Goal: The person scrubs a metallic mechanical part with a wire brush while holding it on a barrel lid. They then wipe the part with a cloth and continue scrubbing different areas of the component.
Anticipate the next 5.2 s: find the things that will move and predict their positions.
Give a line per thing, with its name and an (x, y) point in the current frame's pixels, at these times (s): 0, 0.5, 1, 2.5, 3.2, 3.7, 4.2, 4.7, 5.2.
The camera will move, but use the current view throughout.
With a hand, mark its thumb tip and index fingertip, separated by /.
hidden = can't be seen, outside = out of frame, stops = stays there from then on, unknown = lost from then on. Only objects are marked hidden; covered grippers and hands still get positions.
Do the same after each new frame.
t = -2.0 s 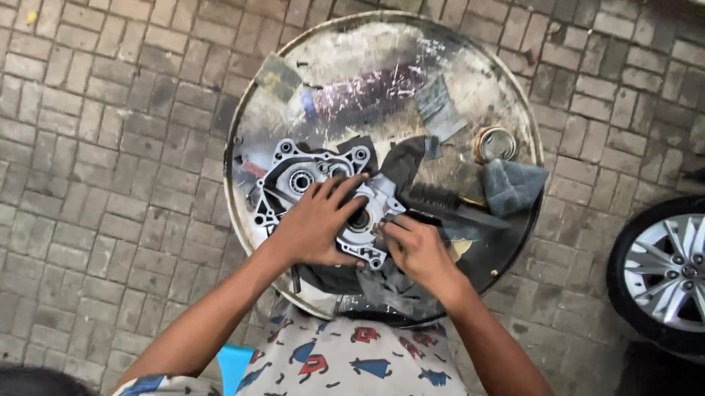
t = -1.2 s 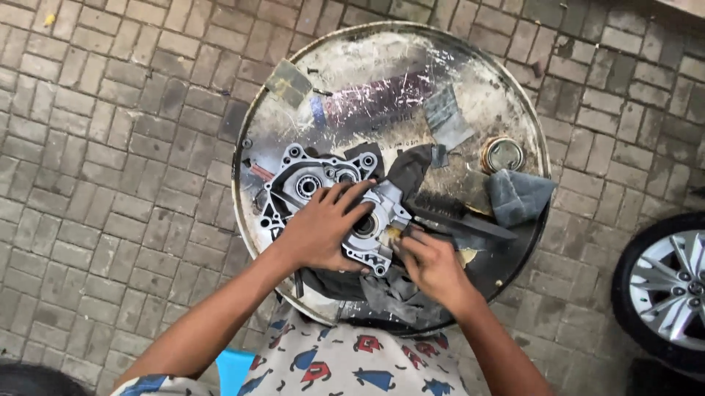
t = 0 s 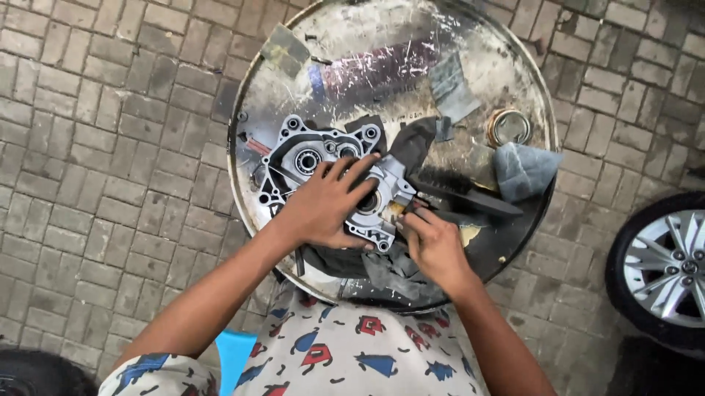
small folded sandpaper piece: (405, 213) (397, 208) (396, 206) (406, 206) (401, 203) (404, 211) (398, 199) (397, 202) (399, 209)
right hand: (413, 226)/(404, 231) (405, 219)/(400, 224) (409, 210)/(400, 215) (412, 210)/(407, 219) (401, 202)/(402, 216) (405, 221)/(406, 228) (400, 204)/(396, 212) (401, 210)/(397, 217) (403, 220)/(400, 225)

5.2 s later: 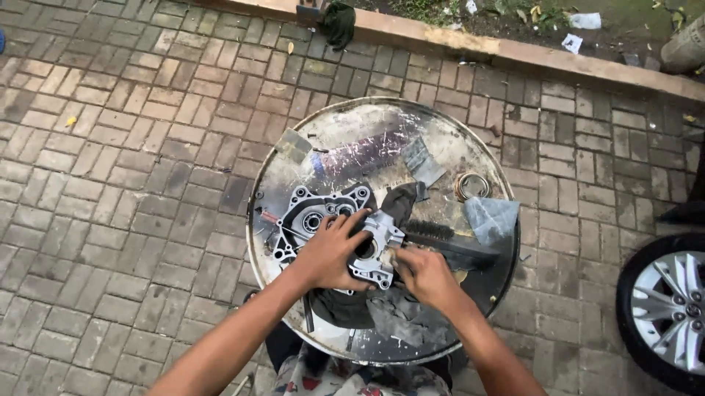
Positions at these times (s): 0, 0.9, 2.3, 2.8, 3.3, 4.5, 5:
right hand: (398, 265)/(396, 269) (399, 262)/(395, 265) (405, 260)/(403, 261) (397, 258)/(397, 260) (400, 263)/(399, 268) (397, 256)/(394, 262) (395, 249)/(395, 254)

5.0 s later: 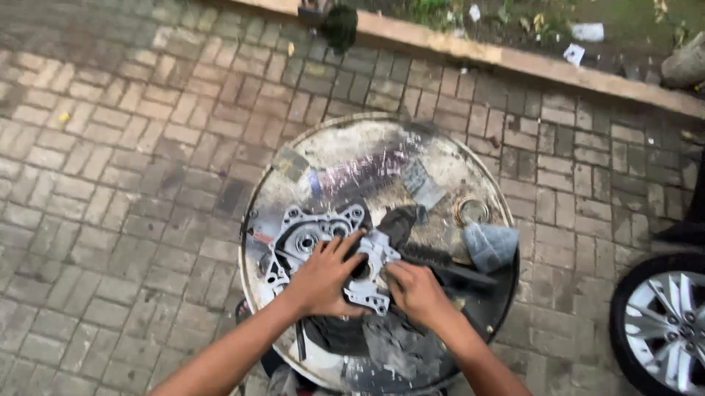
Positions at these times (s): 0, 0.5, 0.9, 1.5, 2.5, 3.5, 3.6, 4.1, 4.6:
small folded sandpaper piece: (386, 272) (387, 268) (392, 269) (393, 273) (421, 289) (397, 272) (397, 270) (397, 270) (411, 285)
right hand: (389, 278)/(390, 282) (390, 275)/(395, 280) (387, 276)/(392, 282) (391, 279)/(385, 269) (427, 293)/(432, 277) (389, 275)/(392, 267) (392, 276)/(395, 264) (391, 274)/(393, 268) (407, 274)/(412, 276)

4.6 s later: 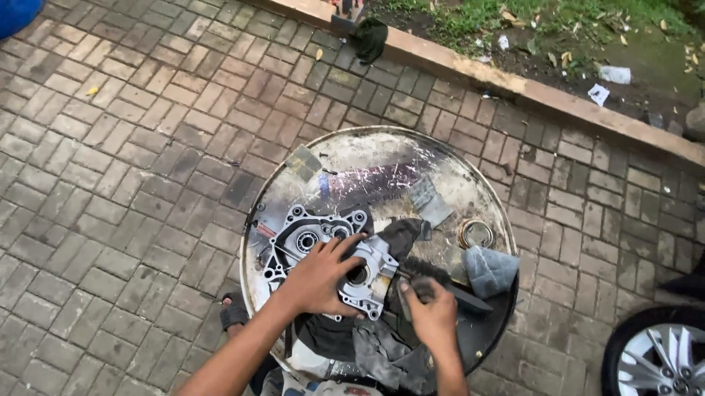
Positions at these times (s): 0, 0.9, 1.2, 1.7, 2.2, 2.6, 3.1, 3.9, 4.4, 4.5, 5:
silver engine crankcase half: (329, 261) (331, 277) stops
small folded sandpaper piece: (407, 296) (407, 259) (408, 258) (408, 260) (403, 255) (410, 256) (396, 262) (403, 266) (407, 262) stops
left hand: (364, 322)/(364, 259) (393, 310)/(369, 249) stops
right hand: (404, 285)/(409, 287) (397, 266)/(404, 274) (397, 264)/(404, 273) (393, 267)/(397, 271) (391, 267)/(393, 271) (392, 262)/(395, 266) (388, 266)/(389, 263) (409, 280)/(398, 274) (408, 274)/(398, 260) (405, 273)/(399, 260) (411, 274)/(397, 264)

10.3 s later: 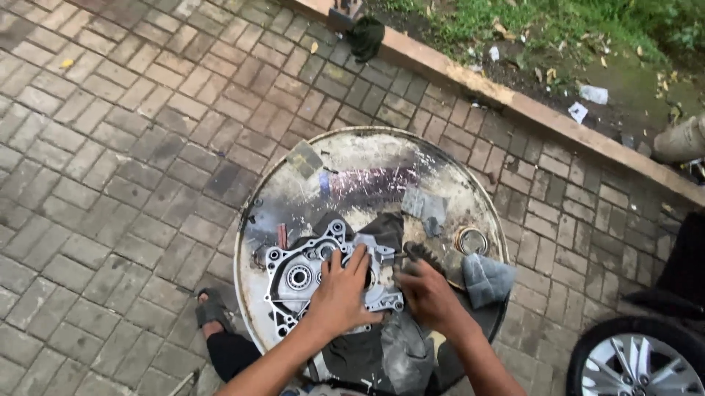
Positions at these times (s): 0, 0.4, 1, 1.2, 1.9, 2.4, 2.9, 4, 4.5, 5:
small folded sandpaper piece: (401, 272) (394, 264) (399, 265) (400, 264) (397, 271) (395, 270) (401, 272) (407, 270) (390, 287) (382, 306)
left hand: (386, 320)/(367, 254) (387, 320)/(368, 256) (381, 316)/(367, 258) (387, 321)/(368, 259) (386, 321)/(367, 256) (381, 317)/(366, 257) (386, 321)/(367, 256) (387, 322)/(369, 256) (374, 333)/(372, 264) (377, 314)/(374, 287)
right hand: (400, 284)/(402, 291) (400, 270)/(390, 274) (401, 278)/(396, 276) (398, 277)/(399, 280) (416, 285)/(408, 293) (401, 278)/(384, 280) (406, 283)/(396, 280) (412, 283)/(400, 268) (399, 293)/(385, 295) (385, 311)/(380, 300)

